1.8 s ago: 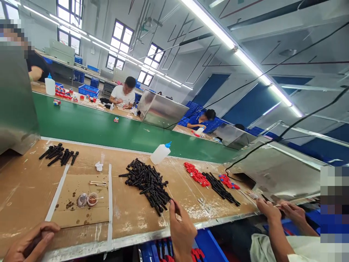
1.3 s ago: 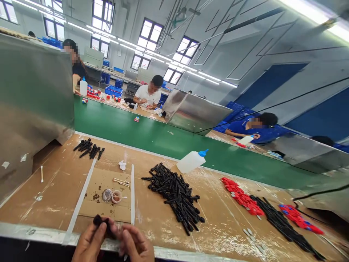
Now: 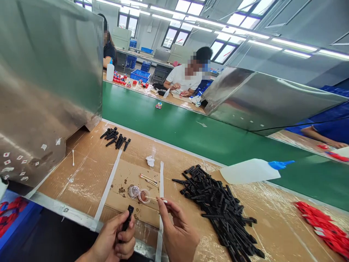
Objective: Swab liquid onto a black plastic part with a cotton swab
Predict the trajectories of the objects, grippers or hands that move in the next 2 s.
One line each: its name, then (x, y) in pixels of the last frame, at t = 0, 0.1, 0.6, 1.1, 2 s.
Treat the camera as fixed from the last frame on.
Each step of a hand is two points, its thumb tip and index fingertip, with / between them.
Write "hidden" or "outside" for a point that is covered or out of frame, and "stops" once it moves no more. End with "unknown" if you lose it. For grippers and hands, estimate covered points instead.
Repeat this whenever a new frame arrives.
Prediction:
cotton swab: (155, 199) (157, 202) (157, 204) (145, 215) (143, 214)
right hand: (158, 204)/(161, 201) (160, 207)/(163, 204) (159, 209)/(162, 205) (147, 222)/(150, 218) (146, 218)/(147, 217)

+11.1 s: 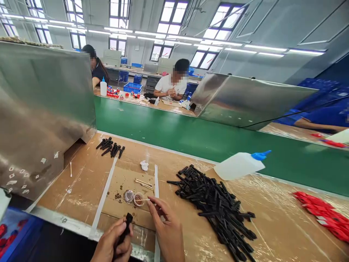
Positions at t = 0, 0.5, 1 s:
left hand: (128, 220)/(132, 234) (122, 215)/(126, 231) (122, 214)/(126, 231)
right hand: (149, 203)/(147, 198) (150, 202)/(151, 197) (152, 204)/(156, 202)

